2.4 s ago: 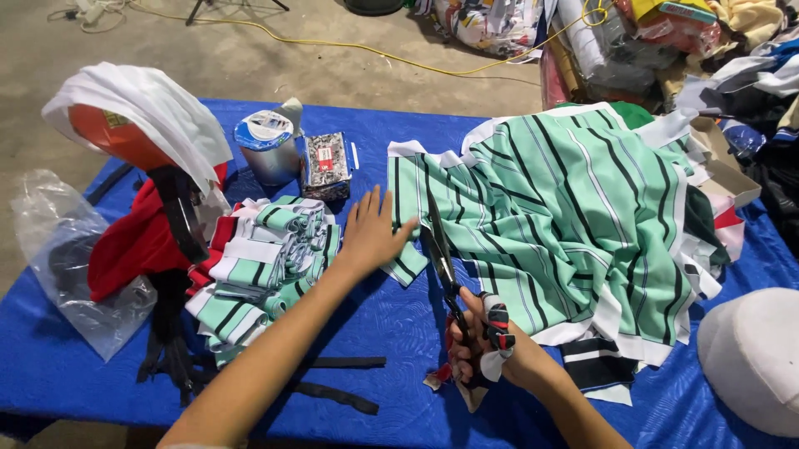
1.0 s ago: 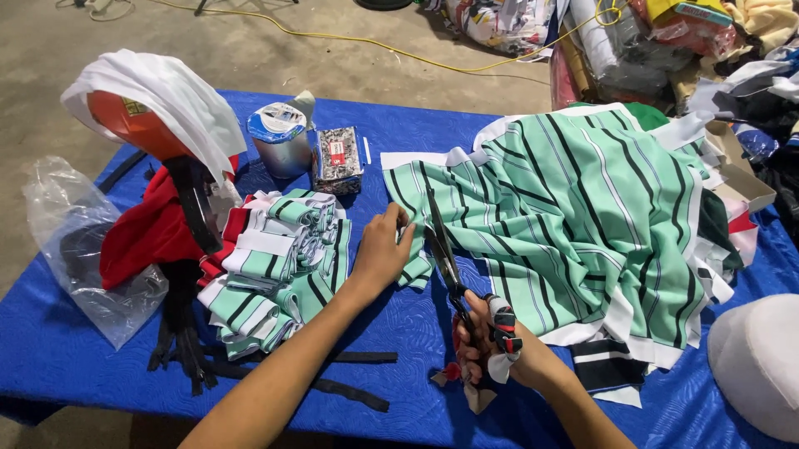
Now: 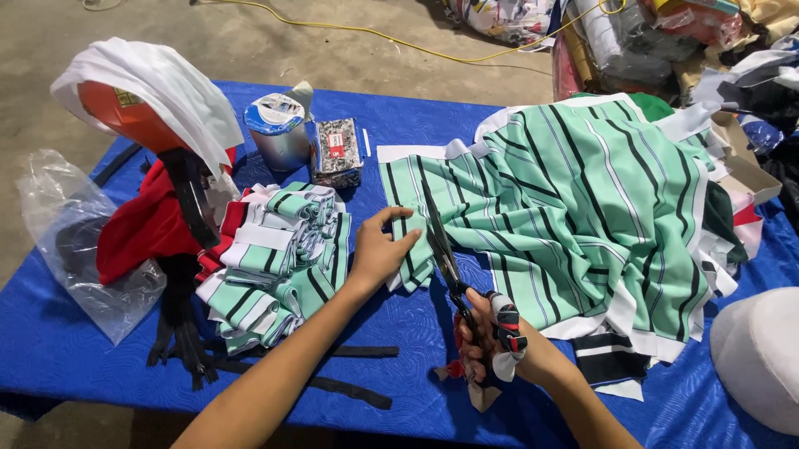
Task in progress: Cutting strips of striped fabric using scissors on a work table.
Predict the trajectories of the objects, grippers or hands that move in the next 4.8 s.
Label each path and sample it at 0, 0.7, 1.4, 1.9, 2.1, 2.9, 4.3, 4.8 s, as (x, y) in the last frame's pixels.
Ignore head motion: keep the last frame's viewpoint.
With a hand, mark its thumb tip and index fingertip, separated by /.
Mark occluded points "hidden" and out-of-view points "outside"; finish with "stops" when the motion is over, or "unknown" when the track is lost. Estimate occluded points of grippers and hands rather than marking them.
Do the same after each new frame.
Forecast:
large tailor scissors with cloth-wrapped handles: (456, 287) (453, 289) (453, 288) (450, 289) (449, 290) (447, 284) (442, 268) (443, 267)
left hand: (420, 230)/(414, 213) (424, 236)/(404, 204) stops
right hand: (467, 292)/(470, 342) (460, 291)/(467, 337) (462, 292)/(461, 336) (457, 291)/(464, 336) (455, 291)/(463, 335) (458, 288)/(461, 334) (447, 269)/(451, 318) (454, 271)/(457, 318)

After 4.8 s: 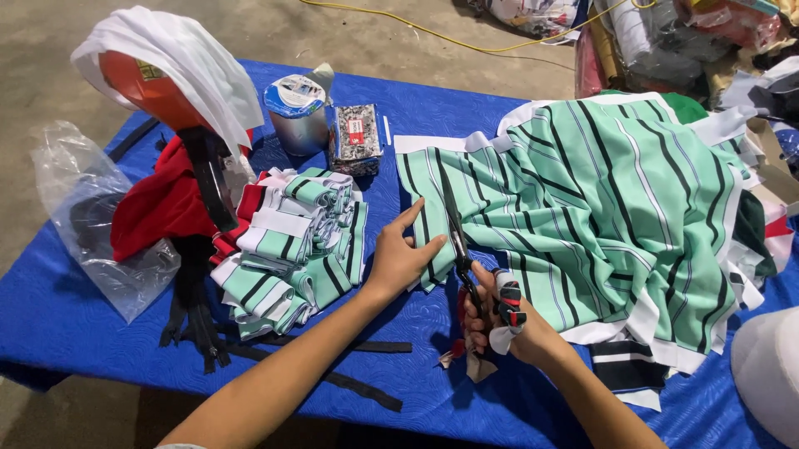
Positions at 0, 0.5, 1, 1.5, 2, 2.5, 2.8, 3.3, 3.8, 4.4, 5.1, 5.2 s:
large tailor scissors with cloth-wrapped handles: (464, 264) (463, 263) (465, 258) (461, 250) (459, 246) stops
left hand: (442, 238)/(422, 197) (443, 238)/(423, 197) (442, 238)/(423, 197) (440, 238)/(423, 196) (441, 239)/(423, 197) (440, 240)/(422, 197) (438, 234)/(409, 196) (426, 204)/(408, 195) (421, 208)/(410, 167) (424, 206)/(423, 183) (431, 213)/(425, 180) (431, 212)/(425, 181)
right hand: (475, 269)/(476, 317) (475, 266)/(474, 313) (478, 261)/(476, 306) (480, 252)/(477, 296) (476, 248)/(472, 290) (479, 243)/(473, 285) (480, 244)/(473, 285) (481, 245)/(472, 285) (485, 244)/(474, 282) stops

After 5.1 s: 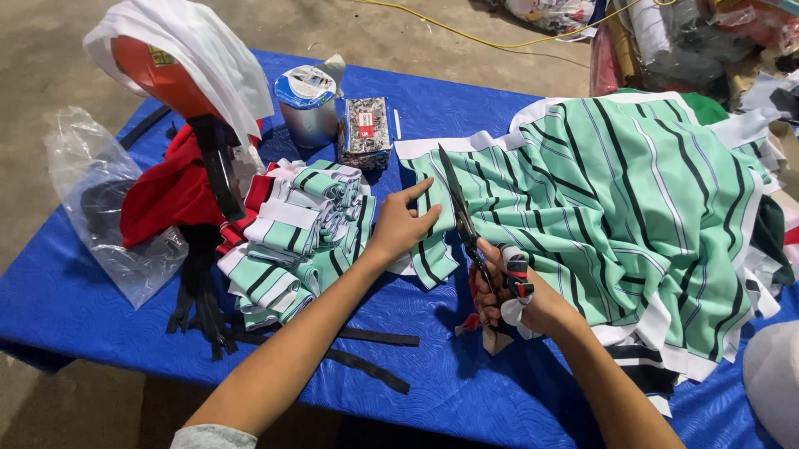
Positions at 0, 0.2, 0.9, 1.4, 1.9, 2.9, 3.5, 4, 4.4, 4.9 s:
large tailor scissors with cloth-wrapped handles: (471, 242) (470, 241) (468, 237) (466, 229) (466, 231) (463, 238) (460, 241) (461, 237) stops
mint striped fabric strip with white back: (432, 229) (431, 230) (431, 230) (430, 227) (433, 251) (422, 245) (419, 216) stops
left hand: (442, 209)/(436, 176) (442, 209)/(436, 177) (440, 209)/(435, 176) (438, 209)/(433, 176) (463, 193)/(441, 166) (430, 185)/(415, 180) (425, 195)/(418, 162) (430, 200)/(423, 168) (435, 206)/(425, 163) (435, 207)/(423, 164)
right hand: (498, 241)/(484, 279) (498, 241)/(483, 278) (499, 236)/(483, 272) (499, 227)/(483, 262) (498, 230)/(480, 264) (473, 237)/(461, 273) (477, 243)/(449, 275) (469, 232)/(475, 280) (464, 231)/(474, 278) (457, 237)/(465, 280)

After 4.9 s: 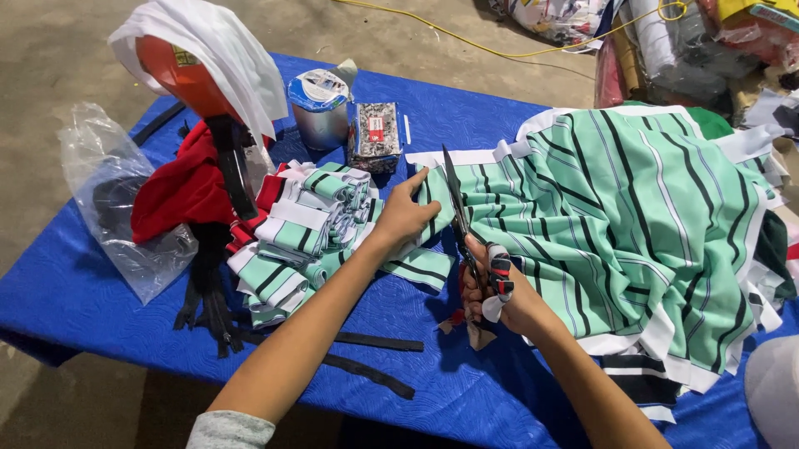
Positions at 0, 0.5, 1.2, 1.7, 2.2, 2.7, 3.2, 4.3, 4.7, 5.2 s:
large tailor scissors with cloth-wrapped handles: (463, 238) (455, 231) (452, 224) (449, 216) (450, 209) (449, 202) (448, 198) (583, 183) (607, 208) (607, 208)
mint striped fabric strip with white back: (432, 221) (430, 224) (431, 223) (433, 221) (432, 222) (431, 223) (430, 222) (422, 232) (443, 245) (516, 239)
left hand: (443, 213)/(432, 170) (441, 215)/(431, 171) (439, 214)/(430, 170) (436, 211)/(428, 167) (438, 214)/(430, 170) (434, 212)/(426, 167) (434, 211)/(426, 168) (437, 192)/(434, 153) (476, 215)/(484, 172) (482, 273)/(476, 241)
right hand: (464, 242)/(470, 285) (471, 239)/(474, 278) (464, 227)/(464, 261) (460, 224)/(459, 254) (446, 217)/(456, 254) (446, 203)/(456, 253) (438, 202)/(447, 249) (562, 215)/(585, 232) (509, 218)/(522, 195) (591, 183)/(585, 180)

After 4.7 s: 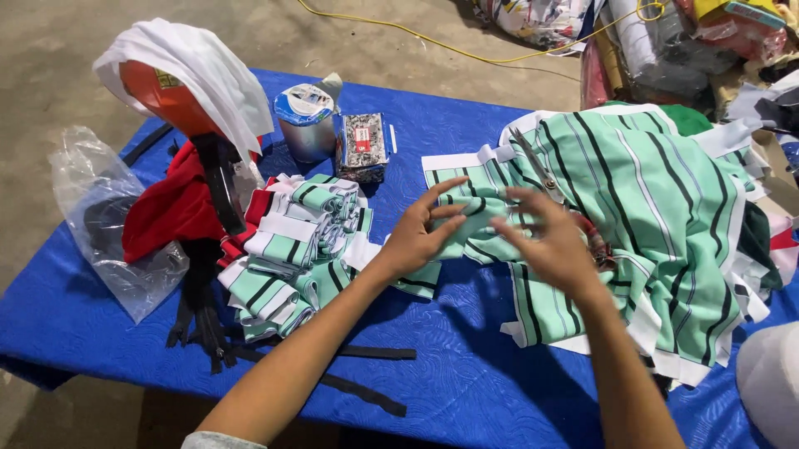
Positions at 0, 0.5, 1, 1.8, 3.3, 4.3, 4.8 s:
mint striped fabric strip with white back: (431, 252) (501, 243) (451, 256) (449, 219) (433, 259) (437, 257) (435, 276)
left hand: (461, 221)/(467, 179) (471, 278)/(464, 247) (445, 240)/(449, 235) (452, 120)/(478, 106) (448, 284)/(449, 276) (436, 277)/(433, 278) (428, 309)/(439, 278)
right hand: (493, 222)/(505, 200) (569, 185)/(563, 183) (469, 281)/(471, 276) (473, 282)/(472, 278) (435, 336)/(432, 337) (455, 280)/(452, 270) (448, 314)/(440, 307)

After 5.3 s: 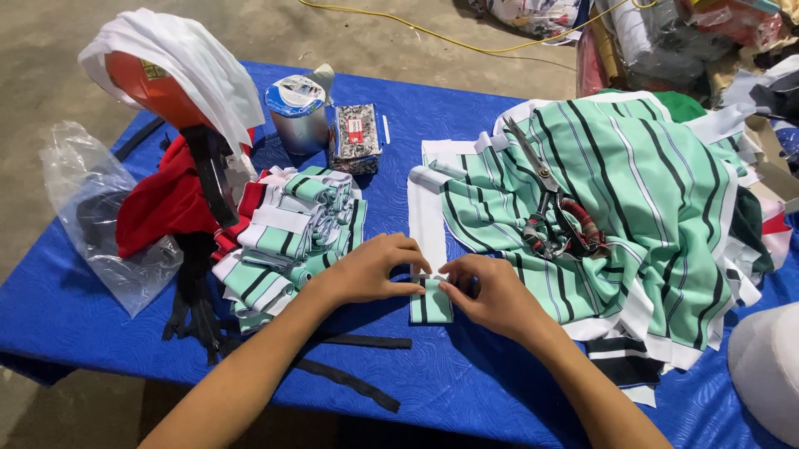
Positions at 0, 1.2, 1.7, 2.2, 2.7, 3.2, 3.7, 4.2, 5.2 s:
left hand: (428, 294)/(418, 280) (433, 272)/(431, 278) (424, 286)/(434, 269) (416, 282)/(421, 263) (413, 282)/(417, 266) (420, 284)/(417, 267) (423, 289)/(430, 267) (420, 277)/(413, 263) (420, 293)/(426, 269)
right hand: (443, 288)/(441, 274) (436, 286)/(431, 284) (436, 279)/(430, 274) (432, 279)/(430, 270) (434, 307)/(435, 295) (426, 316)/(432, 311) (431, 278)/(429, 273) (443, 272)/(443, 253) (431, 297)/(433, 294)

